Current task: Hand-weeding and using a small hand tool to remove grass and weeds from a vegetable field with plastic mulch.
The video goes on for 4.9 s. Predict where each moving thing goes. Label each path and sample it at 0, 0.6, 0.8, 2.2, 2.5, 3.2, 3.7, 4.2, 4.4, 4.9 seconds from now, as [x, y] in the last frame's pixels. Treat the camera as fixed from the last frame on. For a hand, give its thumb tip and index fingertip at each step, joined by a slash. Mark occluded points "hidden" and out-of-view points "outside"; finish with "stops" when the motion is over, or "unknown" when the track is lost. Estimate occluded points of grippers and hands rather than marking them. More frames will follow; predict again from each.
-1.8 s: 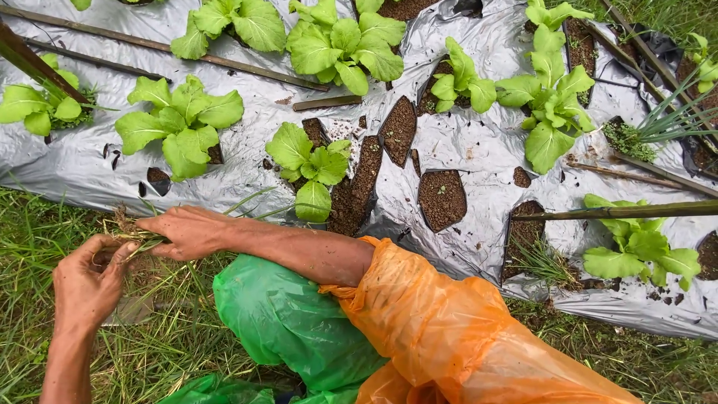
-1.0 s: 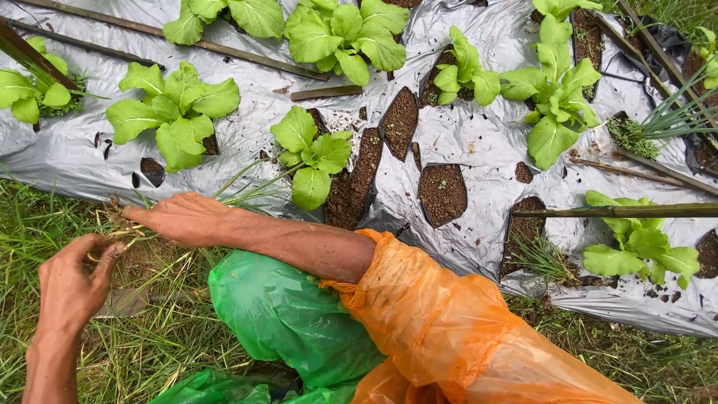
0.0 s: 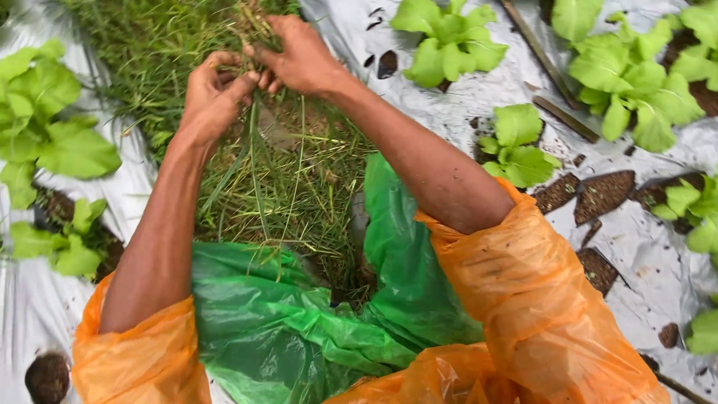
bunch of grass weeds with muddy roots: [254, 50] [282, 42] [280, 46] [287, 49] [270, 58] [302, 93] [332, 65] [507, 142] [587, 177] outside
small tuft of grass stems: hidden hidden hidden hidden hidden [232, 111] [249, 105] [257, 121] [286, 116] [355, 130]
left hand: [258, 76]/[248, 66] [233, 66]/[229, 68] [277, 57]/[270, 58] [281, 82]/[287, 64] [278, 60]/[270, 43] [250, 108]/[248, 112] [269, 101]/[266, 99] [268, 123]/[257, 109] [290, 124]/[290, 110] [359, 148]/[361, 121]
right hand: [246, 55]/[248, 47] [268, 58]/[266, 22] [278, 56]/[281, 40] [314, 69]/[294, 28] [297, 59]/[286, 47] [297, 106]/[293, 81] [332, 83]/[323, 65] [457, 52]/[457, 41] unknown

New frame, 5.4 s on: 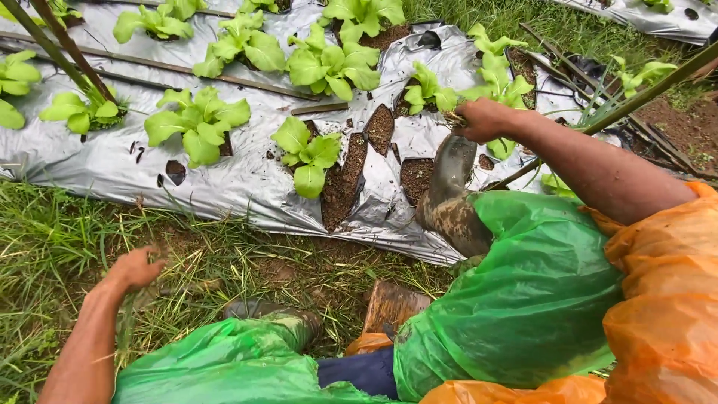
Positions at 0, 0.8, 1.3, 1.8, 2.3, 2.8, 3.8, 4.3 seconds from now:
bunch of grass weeds with muddy roots: [457, 118] [456, 145] [440, 141] [236, 121] [39, 246] outside outside outside
small tuft of grass stems: [155, 259] [163, 278] [162, 262] [157, 203] hidden hidden hidden hidden
left hand: [162, 261]/[163, 256] [171, 280]/[157, 269] [175, 267]/[166, 261] [172, 196]/[173, 198] [57, 249]/[74, 257] outside outside outside
right hand: [454, 131]/[460, 127] [456, 155]/[459, 154] [448, 147]/[448, 143] [240, 143]/[236, 133] [77, 248]/[32, 228] outside outside [14, 303]/outside

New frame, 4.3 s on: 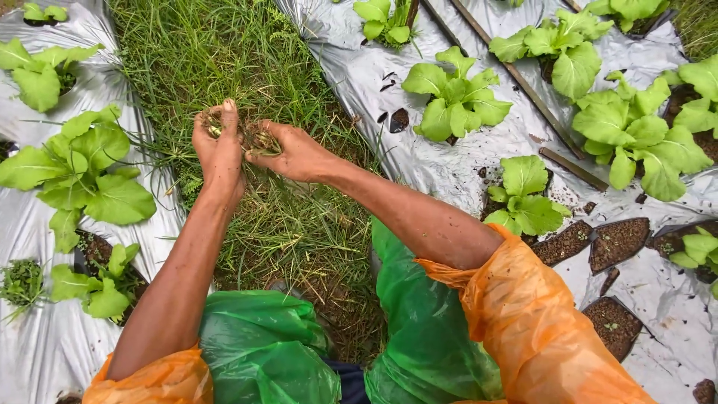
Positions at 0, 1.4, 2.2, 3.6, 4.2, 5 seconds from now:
bunch of grass weeds with muddy roots: [249, 135] [279, 127] [305, 111] [276, 126] [353, 106] [358, 111]
left hand: [231, 105]/[218, 110] [275, 141]/[266, 129] [262, 130]/[260, 131] [276, 136]/[274, 125] [346, 135]/[351, 116] [358, 138]/[354, 129]
right hand: [256, 165]/[259, 135] [312, 142]/[294, 102] [295, 126]/[315, 88] [286, 147]/[287, 140] [352, 120]/[354, 103] [357, 111]/[359, 121]

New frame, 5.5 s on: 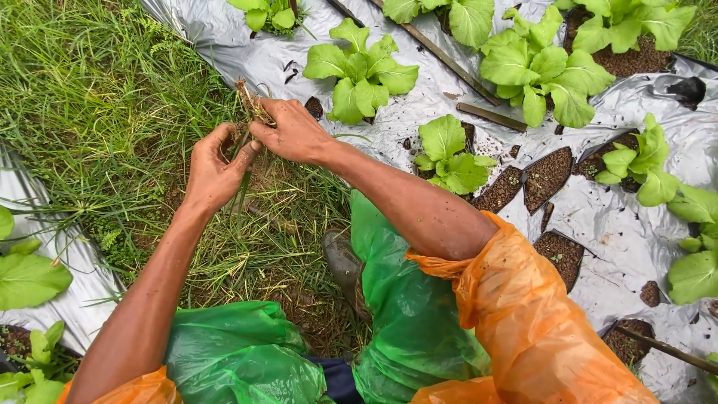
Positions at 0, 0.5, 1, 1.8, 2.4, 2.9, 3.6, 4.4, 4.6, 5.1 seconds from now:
right hand: [249, 116]/[259, 129] [250, 113]/[261, 129] [249, 114]/[259, 129] [243, 114]/[257, 130] [243, 114]/[258, 130] [244, 115]/[258, 132] [243, 115]/[256, 130] [257, 127]/[275, 138] stops

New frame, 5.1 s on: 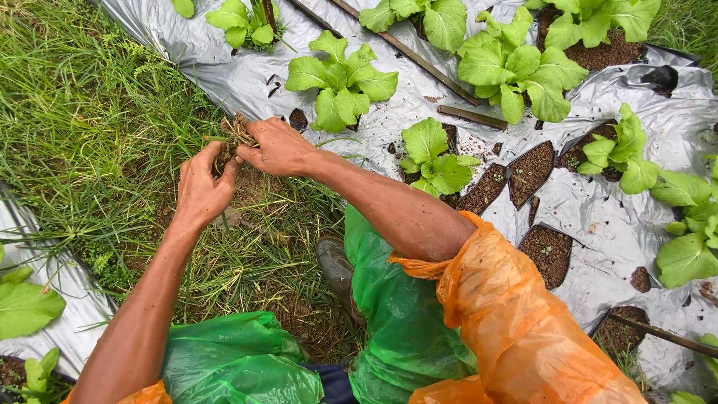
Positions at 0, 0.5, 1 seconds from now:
bunch of grass weeds with muddy roots: [236, 137] [232, 139] [217, 231]
left hand: [235, 152]/[231, 157] [232, 157]/[229, 163] [189, 247]/[156, 220]
right hand: [237, 143]/[256, 151] [232, 147]/[252, 154] [239, 227]/[228, 178]

